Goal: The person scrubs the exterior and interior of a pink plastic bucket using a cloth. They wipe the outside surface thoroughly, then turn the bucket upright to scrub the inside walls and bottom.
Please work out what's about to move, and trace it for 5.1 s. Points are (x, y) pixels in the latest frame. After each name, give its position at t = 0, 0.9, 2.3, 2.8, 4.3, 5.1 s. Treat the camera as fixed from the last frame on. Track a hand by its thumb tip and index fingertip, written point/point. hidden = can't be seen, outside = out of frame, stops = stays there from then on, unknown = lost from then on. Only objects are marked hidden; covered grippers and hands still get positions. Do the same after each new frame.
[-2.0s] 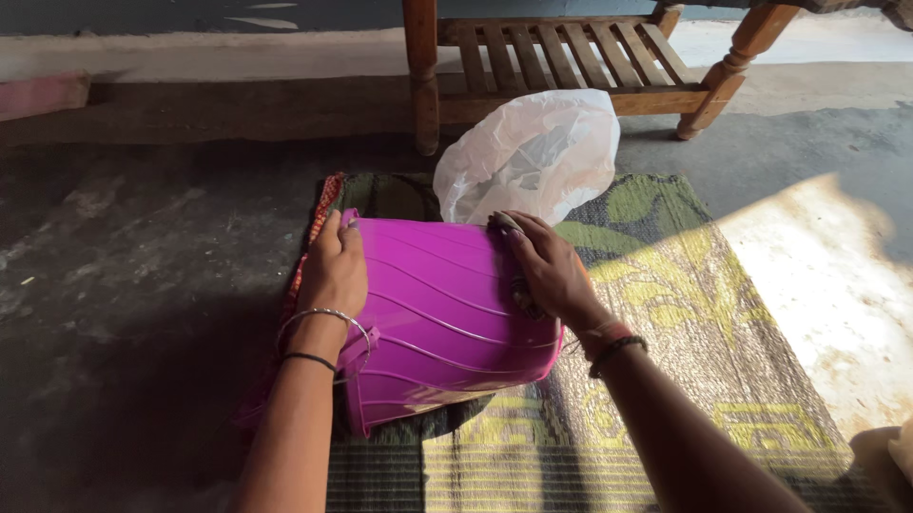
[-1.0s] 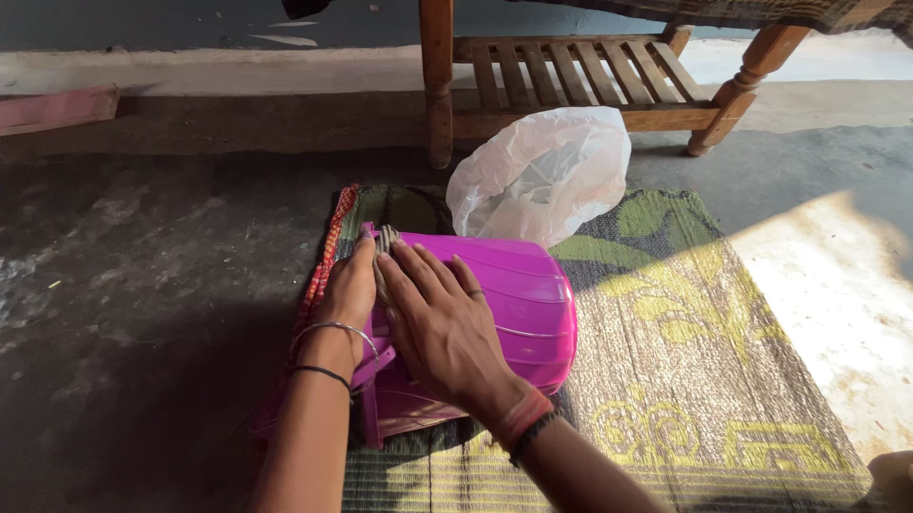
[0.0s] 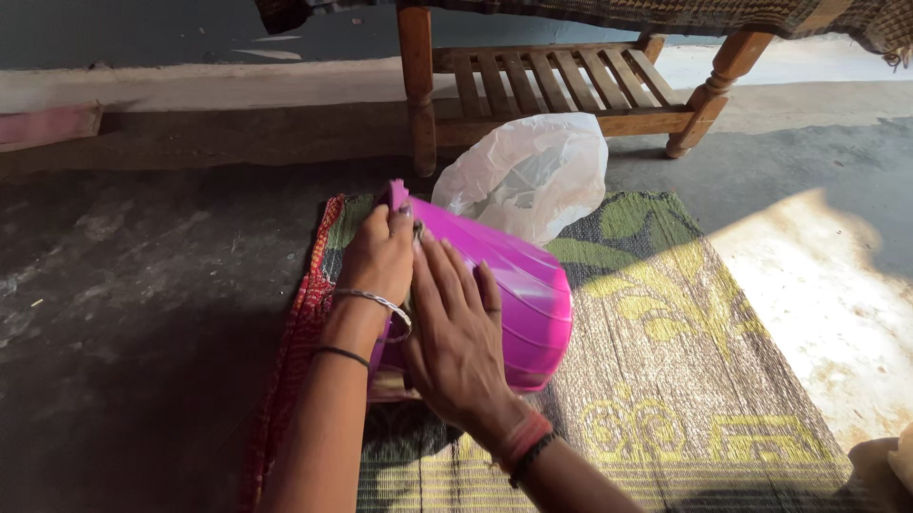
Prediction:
pink plastic bucket: (464, 296) (443, 294) (431, 297) (423, 297) stops
olive striped cleaning cloth: (417, 292) (383, 262) (384, 275) (504, 296) (493, 293) (493, 294)
left hand: (399, 204)/(394, 213) (361, 222)/(380, 222) (346, 228)/(362, 240) (353, 221)/(365, 252) stops
right hand: (409, 323)/(420, 244) (378, 275)/(388, 219) (373, 247)/(382, 199) (510, 257)/(518, 228) (488, 264)/(498, 223) (490, 284)/(501, 235)

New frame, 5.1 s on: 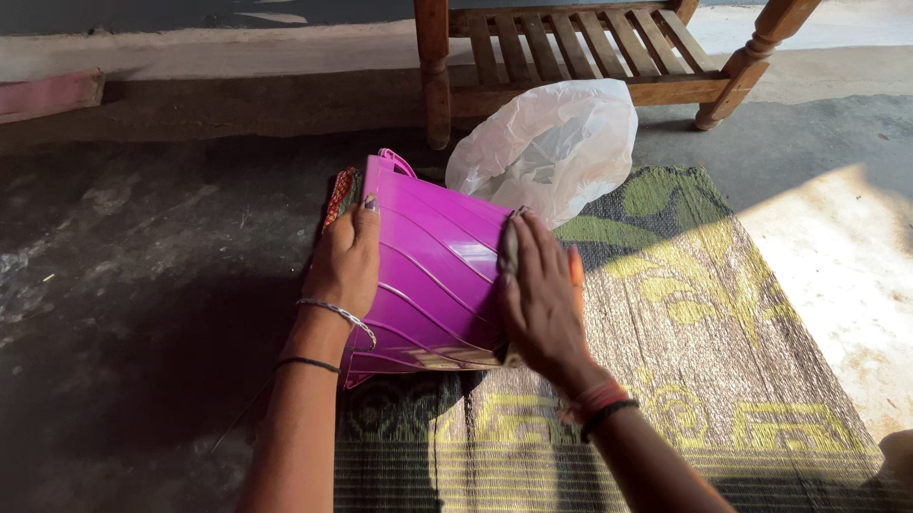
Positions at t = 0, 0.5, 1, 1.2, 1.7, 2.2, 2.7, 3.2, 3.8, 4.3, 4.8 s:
pink plastic bucket: (439, 278) (452, 283) (461, 282) (458, 278) (459, 268) (464, 272) (452, 281) (452, 275) (460, 287) (476, 272) (466, 291)
olive striped cleaning cloth: (512, 278) (396, 253) (415, 269) (418, 255) (464, 283) (444, 269) (509, 284) (433, 284) (447, 290) (501, 292) (438, 288)
left hand: (368, 202)/(383, 232) (372, 211)/(386, 221) (372, 223)/(391, 216) (372, 220)/(387, 241) (383, 192)/(390, 225) (382, 213)/(397, 237) (376, 213)/(392, 232) (370, 207)/(391, 233) (381, 247)/(401, 228) (411, 225)/(416, 240) (372, 204)/(383, 227)
right hand: (510, 267)/(522, 215) (389, 230)/(400, 178) (399, 215)/(408, 172) (394, 181)/(393, 154) (457, 301)/(478, 243) (434, 221)/(445, 178) (507, 256)/(530, 217) (424, 318)/(443, 248) (415, 209)/(421, 180) (496, 210)/(512, 187) (436, 282)/(443, 231)

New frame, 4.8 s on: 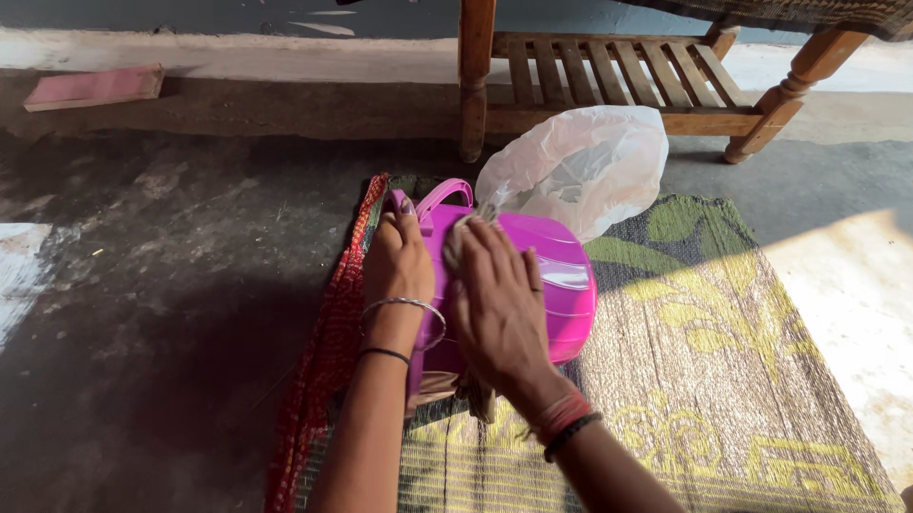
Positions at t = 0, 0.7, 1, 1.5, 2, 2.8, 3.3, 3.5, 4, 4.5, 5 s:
pink plastic bucket: (488, 292) (482, 294) (479, 291) (487, 295) (493, 299) (484, 302) (484, 301) (497, 271) (474, 265) (486, 270) (487, 269)
olive striped cleaning cloth: (464, 285) (457, 279) (533, 308) (459, 271) (481, 306) (559, 297) (456, 277) (512, 230) (480, 256) (452, 248) (495, 262)
left hand: (406, 202)/(413, 226) (396, 214)/(414, 247) (404, 211)/(421, 249) (399, 221)/(411, 249) (409, 223)/(432, 242) (402, 236)/(419, 275) (400, 236)/(412, 258) (425, 243)/(438, 257) (398, 239)/(405, 235) (408, 257)/(412, 241) (454, 265)/(433, 239)
right hand: (462, 279)/(472, 232) (447, 332)/(463, 267) (529, 253)/(540, 233) (434, 304)/(458, 243) (473, 243)/(484, 208) (566, 247)/(566, 243) (443, 295)/(447, 250) (516, 240)/(502, 231) (448, 292)/(458, 254) (442, 264)/(437, 232) (481, 285)/(494, 276)

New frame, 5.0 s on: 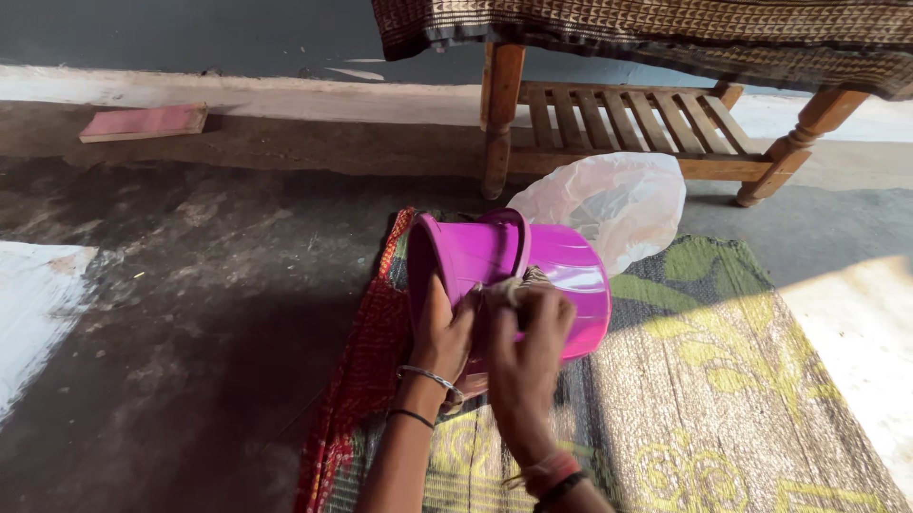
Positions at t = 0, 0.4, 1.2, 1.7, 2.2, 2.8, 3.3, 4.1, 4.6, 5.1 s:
pink plastic bucket: (506, 296) (514, 296) (516, 298) (487, 306) (468, 305) (510, 331) (498, 324) (501, 327) (505, 340) (494, 333)
olive striped cleaning cloth: (516, 289) (550, 273) (569, 292) (648, 247) (476, 353) (444, 364) (419, 372) (420, 373) (477, 338) (508, 318)
left hand: (475, 292)/(455, 267) (480, 306)/(456, 276) (500, 301)/(469, 263) (481, 276)/(512, 265) (458, 267)/(473, 204) (438, 263)/(470, 209) (434, 257)/(479, 205) (454, 261)/(505, 208) (471, 270)/(525, 227) (435, 267)/(488, 216)
right hand: (504, 311)/(515, 302) (538, 228)/(548, 229) (582, 237)/(584, 246) (675, 186)/(667, 184) (476, 308)/(457, 314) (442, 409)/(432, 373) (407, 378)/(409, 375) (420, 418)/(405, 367) (418, 379)/(396, 370) (486, 390)/(489, 380)

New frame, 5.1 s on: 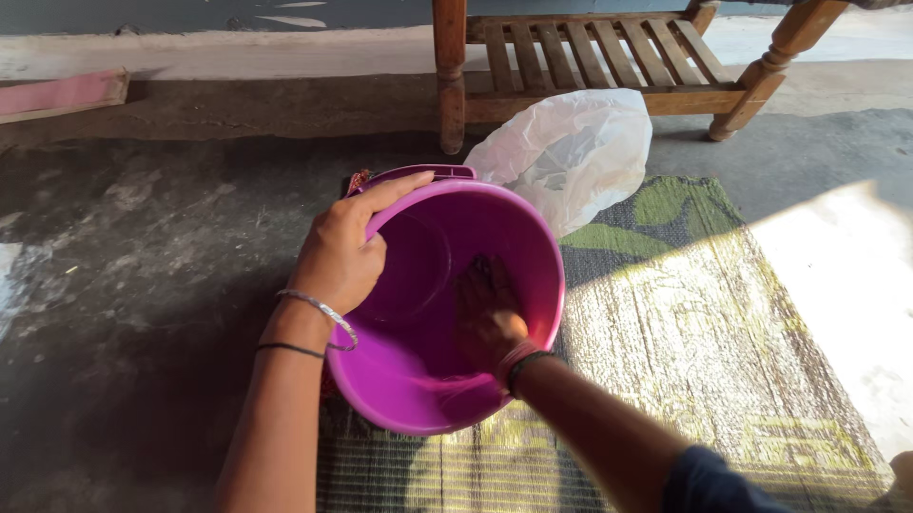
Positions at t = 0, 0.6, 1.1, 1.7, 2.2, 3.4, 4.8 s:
pink plastic bucket: (444, 304) (451, 298) (453, 296) (468, 300) (467, 311) (469, 303) (438, 293)
olive striped cleaning cloth: (482, 278) (434, 335) (362, 338) (366, 363) (470, 348) (495, 267) (457, 352)
left hand: (374, 236)/(427, 174) (385, 229)/(441, 166) (388, 228)/(441, 169) (397, 237)/(445, 163) (420, 251)/(466, 182) (429, 236)/(484, 176) (359, 241)/(404, 169)
right hand: (463, 352)/(466, 341) (430, 369)/(406, 342) (356, 376)/(354, 328) (339, 366)/(346, 311) (415, 397)/(406, 372) (459, 314)/(462, 277) (429, 364)/(430, 346)

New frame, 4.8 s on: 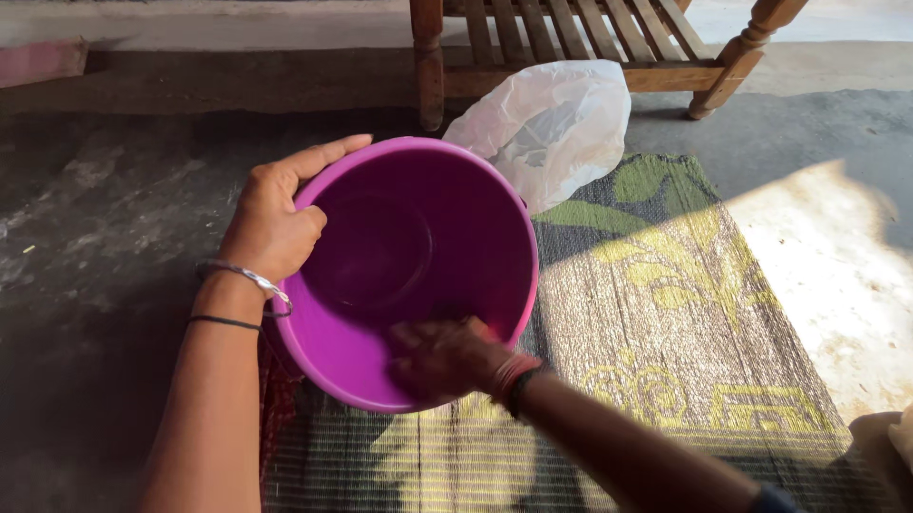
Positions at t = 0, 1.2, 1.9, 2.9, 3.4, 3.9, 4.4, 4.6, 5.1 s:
pink plastic bucket: (404, 274) (430, 284) (421, 281) (426, 292) (416, 276) (420, 295) (429, 299) stops
olive striped cleaning cloth: (428, 335) (367, 347) (310, 358) (444, 258) (415, 274) (387, 289) (449, 291) (380, 269) (420, 248)
left hand: (319, 219)/(365, 143) (372, 201)/(425, 147) (347, 200)/(393, 135) (360, 210)/(416, 149) (348, 201)/(383, 134) (358, 208)/(377, 155) (385, 196)/(396, 155) (383, 201)/(394, 159) (384, 205)/(406, 157)
right hand: (399, 347)/(401, 329) (349, 383)/(342, 344) (311, 379)/(305, 323) (421, 308)/(423, 297) (296, 261)/(284, 253) (384, 285)/(381, 277) (407, 318)/(409, 314) (355, 314)/(350, 272) (411, 281)/(401, 243)

